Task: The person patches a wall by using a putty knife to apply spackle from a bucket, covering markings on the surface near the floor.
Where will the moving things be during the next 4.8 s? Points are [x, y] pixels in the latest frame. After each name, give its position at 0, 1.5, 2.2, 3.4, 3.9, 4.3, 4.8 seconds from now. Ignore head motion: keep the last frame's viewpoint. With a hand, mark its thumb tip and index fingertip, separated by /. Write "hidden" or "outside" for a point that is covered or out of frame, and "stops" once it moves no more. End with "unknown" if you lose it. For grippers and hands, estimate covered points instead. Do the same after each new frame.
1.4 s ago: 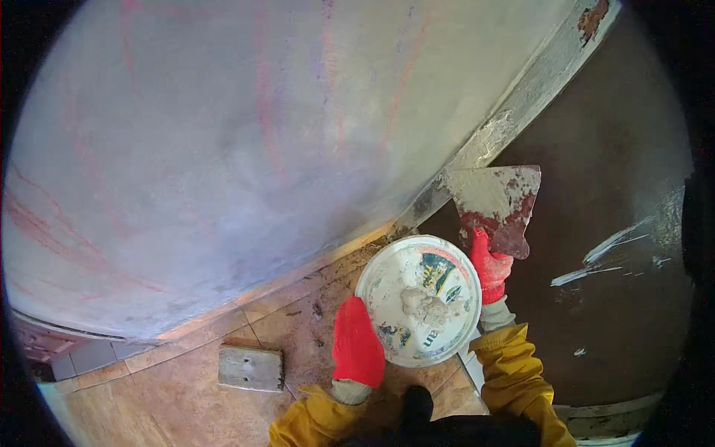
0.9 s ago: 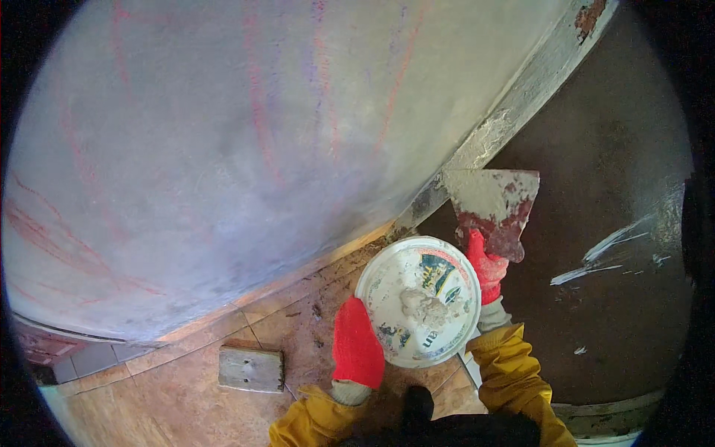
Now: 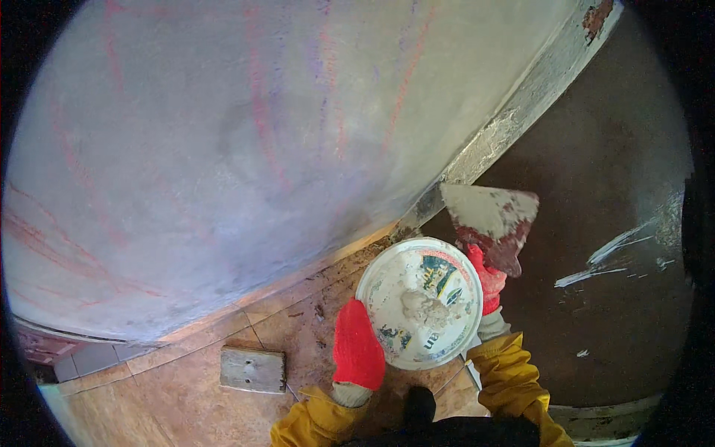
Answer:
white plastic bucket lid: [419, 303] [355, 340] [354, 341] [363, 345] [362, 346] [362, 345] [354, 347]
wide red putty knife: [493, 221] [468, 244] [484, 229] [489, 235] [478, 232] [517, 204] [465, 223]
left hand: [369, 324]/[357, 299] [293, 352]/[290, 337] [289, 354]/[287, 340] [302, 362]/[295, 342] [304, 364]/[294, 343] [300, 359]/[297, 343] [291, 362]/[285, 345]
right hand: [477, 248]/[485, 235] [502, 254]/[487, 235] [506, 233]/[487, 214] [516, 224]/[492, 209] [507, 228]/[485, 211] [554, 220]/[542, 190] [496, 240]/[486, 214]

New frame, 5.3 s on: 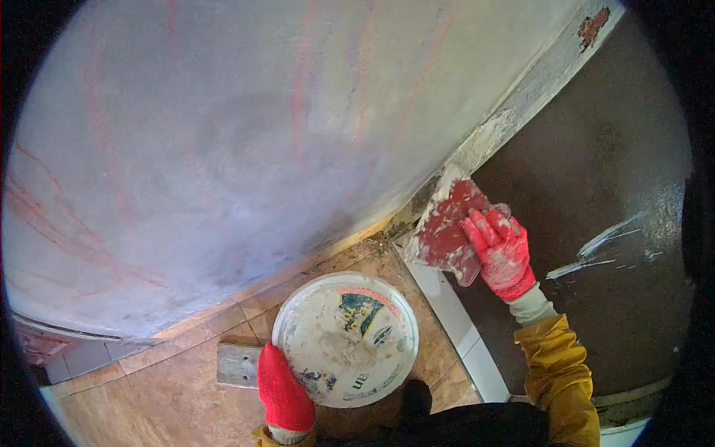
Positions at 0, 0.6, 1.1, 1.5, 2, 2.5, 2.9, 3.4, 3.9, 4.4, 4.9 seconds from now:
wide red putty knife: [448, 227] [447, 225] [468, 240] [493, 191] [469, 233] [483, 213] [491, 200] [491, 209] [486, 218] [485, 226] [484, 197]
left hand: [280, 358]/[274, 342] [282, 357]/[279, 343] [273, 361]/[271, 346] [271, 361]/[267, 346] [265, 364]/[265, 349] [274, 365]/[266, 349] [271, 363]/[267, 347] [285, 364]/[272, 347] [285, 361]/[283, 348] [282, 365]/[276, 350] [276, 366]/[269, 351]
right hand: [478, 249]/[467, 223] [476, 243]/[466, 216] [485, 251]/[487, 233] [486, 222]/[489, 211] [483, 242]/[483, 230] [506, 194]/[487, 187] [506, 181]/[486, 173] [512, 189]/[490, 181] [505, 195]/[485, 187] [505, 209]/[484, 196] [481, 231]/[484, 215]

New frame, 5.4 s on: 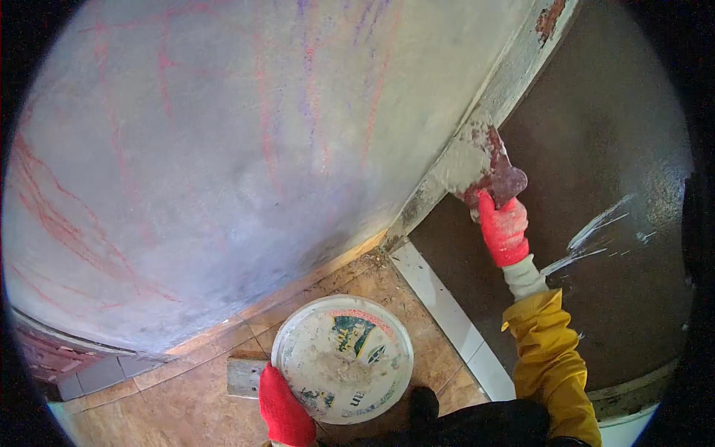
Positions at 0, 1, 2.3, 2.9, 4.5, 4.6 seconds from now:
white plastic bucket lid: [343, 359] [345, 360] [346, 357] [347, 350] [349, 405] [351, 401]
wide red putty knife: [477, 167] [467, 171] [471, 161] [600, 152] outside outside
left hand: [275, 375]/[271, 362] [274, 373]/[271, 360] [285, 373]/[277, 358] [277, 357]/[283, 346] [253, 417]/[253, 370] [258, 410]/[262, 367]
right hand: [477, 197]/[481, 188] [473, 204]/[475, 195] [474, 195]/[479, 181] [582, 199]/[579, 189] outside outside

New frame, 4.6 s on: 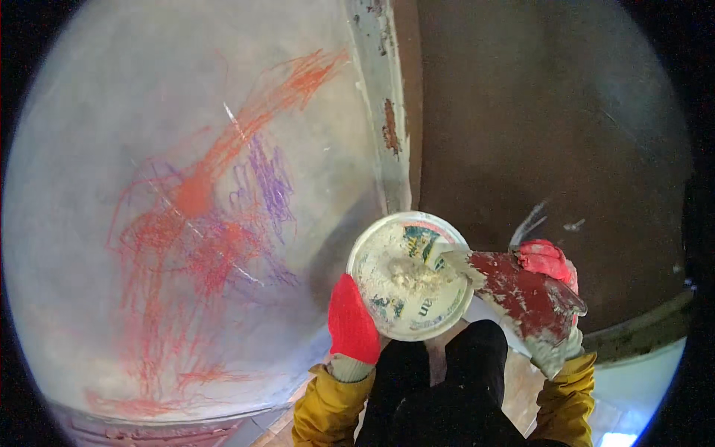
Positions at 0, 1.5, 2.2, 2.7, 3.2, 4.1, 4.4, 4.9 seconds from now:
white plastic bucket lid: [410, 276] [386, 265] [388, 286] [393, 266] [389, 271] [401, 276] stops
wide red putty knife: [524, 301] [447, 285] [420, 315] [425, 271] [422, 208] [416, 146] [417, 115] [443, 135]
left hand: [361, 286]/[361, 275] [379, 318]/[351, 303] [376, 323]/[362, 314] [371, 303]/[364, 297] [368, 303]/[364, 298] [377, 308]/[371, 307] [373, 310]/[368, 304] [363, 307]/[369, 302]
right hand: [528, 276]/[531, 253] [466, 305]/[459, 276] [460, 325]/[443, 284] [466, 268]/[444, 234] [437, 223]/[434, 201] [430, 174]/[433, 164] [427, 142]/[430, 132] [447, 164]/[451, 159]

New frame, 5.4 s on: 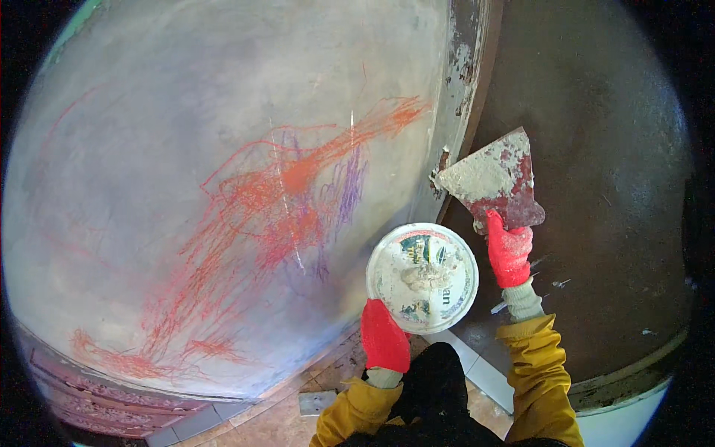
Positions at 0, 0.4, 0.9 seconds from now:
white plastic bucket lid: [422, 278] [422, 280] [390, 317]
wide red putty knife: [495, 181] [510, 172] [465, 214]
left hand: [381, 307]/[384, 297] [392, 310]/[386, 301] [364, 340]/[363, 330]
right hand: [491, 213]/[492, 208] [502, 210]/[508, 194] [502, 213]/[480, 195]

